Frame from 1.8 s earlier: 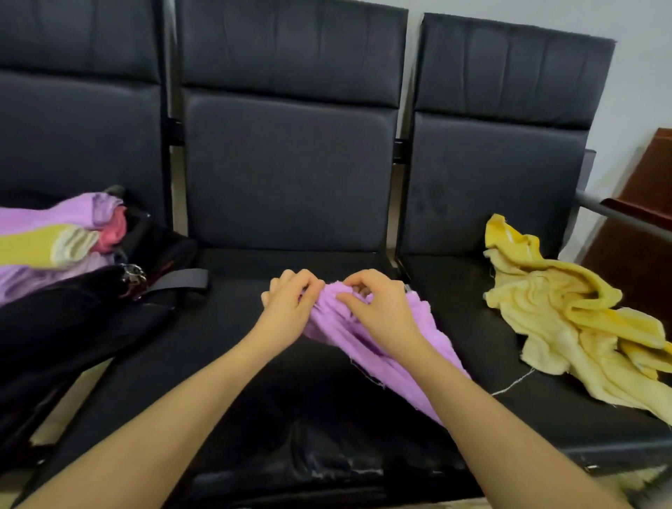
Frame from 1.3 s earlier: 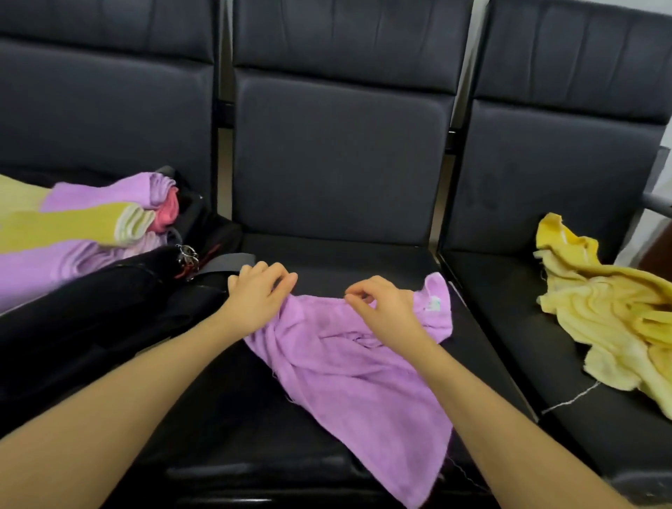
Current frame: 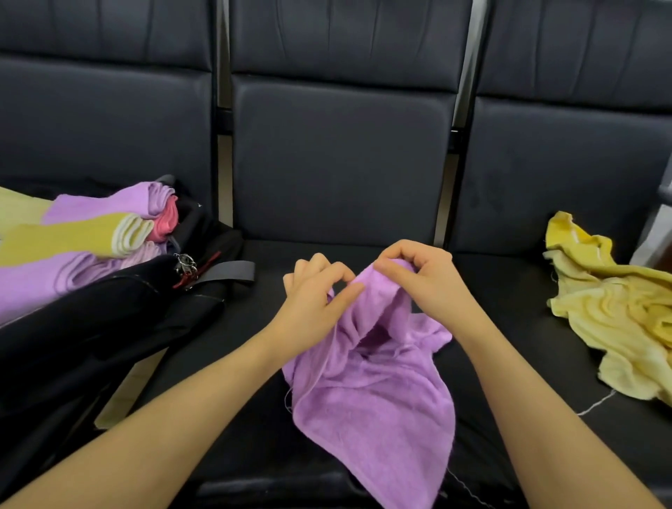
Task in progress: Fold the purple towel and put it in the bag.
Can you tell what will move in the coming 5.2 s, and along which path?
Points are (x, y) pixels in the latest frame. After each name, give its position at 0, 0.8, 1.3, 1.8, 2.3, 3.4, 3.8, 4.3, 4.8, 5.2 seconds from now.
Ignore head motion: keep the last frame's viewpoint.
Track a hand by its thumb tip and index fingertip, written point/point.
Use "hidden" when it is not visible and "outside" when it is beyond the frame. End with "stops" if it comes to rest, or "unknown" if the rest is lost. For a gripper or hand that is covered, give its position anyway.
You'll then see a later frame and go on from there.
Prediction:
purple towel: (373, 383) (358, 380) (361, 388) (351, 395) (350, 396) (313, 306) (345, 262) (364, 254) (343, 298) (335, 293)
left hand: (360, 283)/(356, 292) (314, 249)/(310, 257) (292, 291)/(288, 273) (278, 352)/(269, 344) (279, 347)/(260, 354) (223, 153)/(229, 138) (211, 119)/(217, 79) (192, 94)/(190, 70) (210, 148)/(206, 117) (190, 151)/(190, 136)
right hand: (377, 262)/(373, 268) (354, 268)/(354, 271) (375, 283)/(371, 260) (348, 288)/(341, 289) (362, 282)/(351, 272) (447, 98)/(436, 78) (513, 97)/(529, 45) (579, 60)/(585, 24) (524, 146)/(531, 130) (517, 162)/(505, 159)

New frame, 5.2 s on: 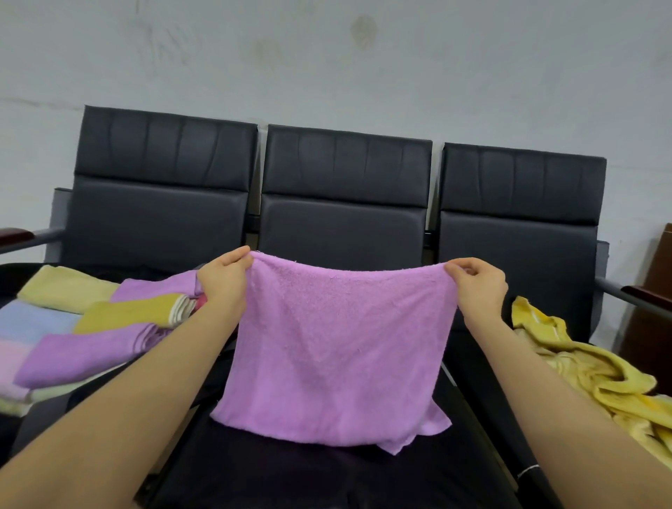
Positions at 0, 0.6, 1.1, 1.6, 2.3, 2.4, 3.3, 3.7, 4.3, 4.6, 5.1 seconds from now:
purple towel: (338, 355) (351, 309) (349, 344) (358, 312) (361, 334) (361, 338) (360, 304) (358, 379) (361, 375) (358, 381) (356, 403)
left hand: (247, 257)/(245, 246) (248, 203)/(239, 191) (249, 235)/(250, 243) (251, 205)/(248, 212) (256, 210)/(251, 217) (261, 219)/(256, 228) (276, 271)/(278, 272) (274, 320)/(272, 330) (291, 312)/(285, 319) (301, 338)/(296, 322) (332, 391)/(322, 368)
right hand: (454, 267)/(448, 265) (471, 207)/(475, 188) (470, 241)/(464, 235) (489, 207)/(484, 200) (495, 214)/(493, 216) (489, 220)/(486, 224) (465, 273)/(463, 273) (455, 327)/(451, 330) (437, 327)/(435, 332) (415, 337)/(424, 331) (387, 388)/(392, 363)

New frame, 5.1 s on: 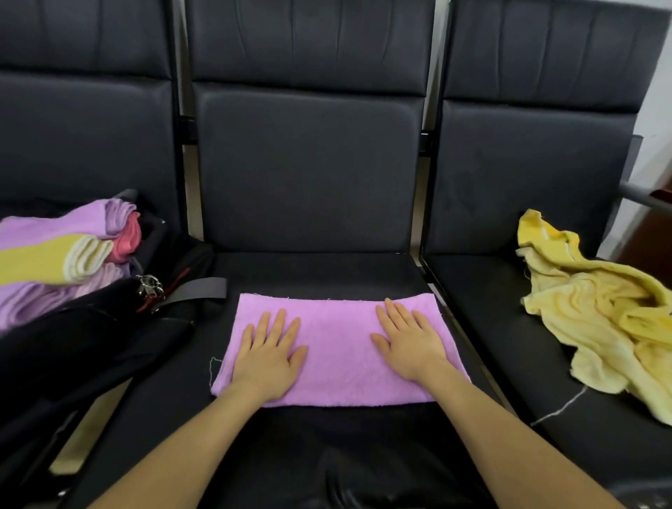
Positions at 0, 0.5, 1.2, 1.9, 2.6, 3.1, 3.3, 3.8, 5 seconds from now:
purple towel: (338, 352) (328, 368) (300, 371) (361, 375) (348, 371) (332, 352) stops
left hand: (307, 344)/(295, 313) (259, 330)/(250, 307) (241, 312)/(236, 280) (350, 316)/(354, 294) (322, 352)/(319, 325) (314, 333)/(310, 306) (312, 347)/(311, 321) (317, 387)/(311, 373) (323, 400)/(308, 377)
right hand: (375, 331)/(380, 301) (373, 347)/(372, 326) (309, 365)/(308, 334) (386, 345)/(379, 331) (354, 340)/(348, 324) (348, 334)/(347, 310) (347, 334)/(346, 311) (352, 359)/(345, 356) (363, 368)/(365, 373)

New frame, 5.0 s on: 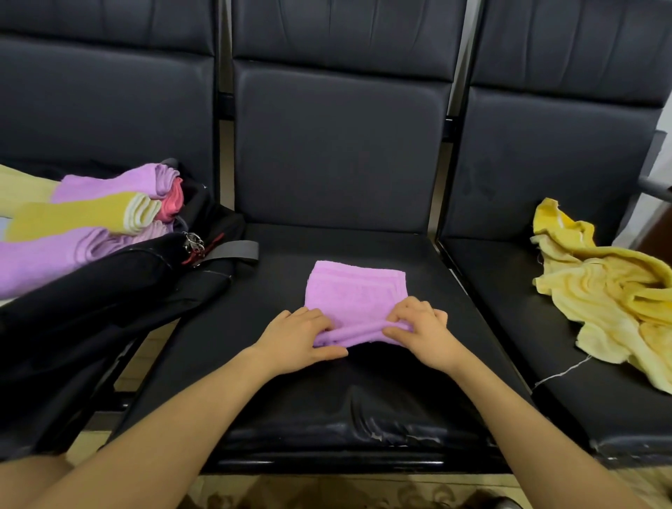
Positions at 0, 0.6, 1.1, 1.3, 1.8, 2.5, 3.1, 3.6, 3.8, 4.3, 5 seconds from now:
purple towel: (357, 306) (364, 306) (362, 310) (361, 302) (355, 307) (346, 302) (155, 228) outside outside outside outside
left hand: (347, 348)/(331, 332) (334, 303)/(329, 301) (325, 284)/(310, 269) (325, 272)/(313, 265) (323, 279)/(317, 277) (308, 278)/(301, 284) (136, 191)/(128, 186) outside outside outside outside
right hand: (383, 326)/(385, 329) (382, 349)/(397, 338) (397, 307)/(402, 311) (400, 292)/(406, 296) (382, 296)/(400, 293) (379, 286)/(388, 285) (228, 198)/(245, 197) outside outside outside outside

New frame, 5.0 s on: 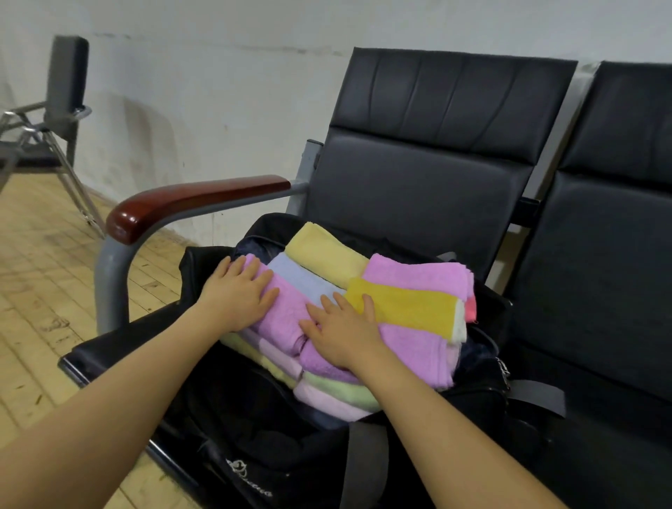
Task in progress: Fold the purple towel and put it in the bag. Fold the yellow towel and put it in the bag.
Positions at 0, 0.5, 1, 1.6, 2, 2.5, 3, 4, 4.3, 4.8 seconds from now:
purple towel: (278, 311) (255, 285) stops
left hand: (278, 286)/(271, 265) (494, 342)/(466, 340) outside outside unknown
right hand: (306, 315)/(306, 300) (563, 365)/(550, 337) outside unknown

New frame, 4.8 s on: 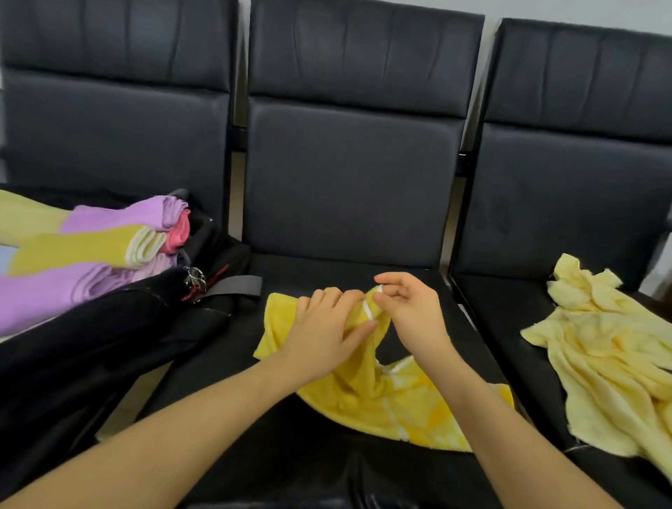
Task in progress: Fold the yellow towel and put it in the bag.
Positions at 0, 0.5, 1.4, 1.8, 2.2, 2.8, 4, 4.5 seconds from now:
bright yellow towel with white trim: (362, 383) (362, 380) (362, 334) (354, 349) (351, 328) (406, 349) (367, 349) (352, 288)
left hand: (374, 322)/(365, 297) (362, 289)/(359, 292) (272, 250)/(276, 246) (281, 277)/(295, 271) (274, 253)/(286, 232) (331, 254)/(329, 243) (332, 279)/(330, 279) (271, 169)/(282, 149)
right hand: (374, 295)/(374, 279) (388, 285)/(384, 273) (461, 256)/(461, 242) (393, 305)/(411, 284) (430, 264)/(427, 245) (451, 217)/(452, 191) (436, 275)/(436, 265) (489, 181)/(492, 164)

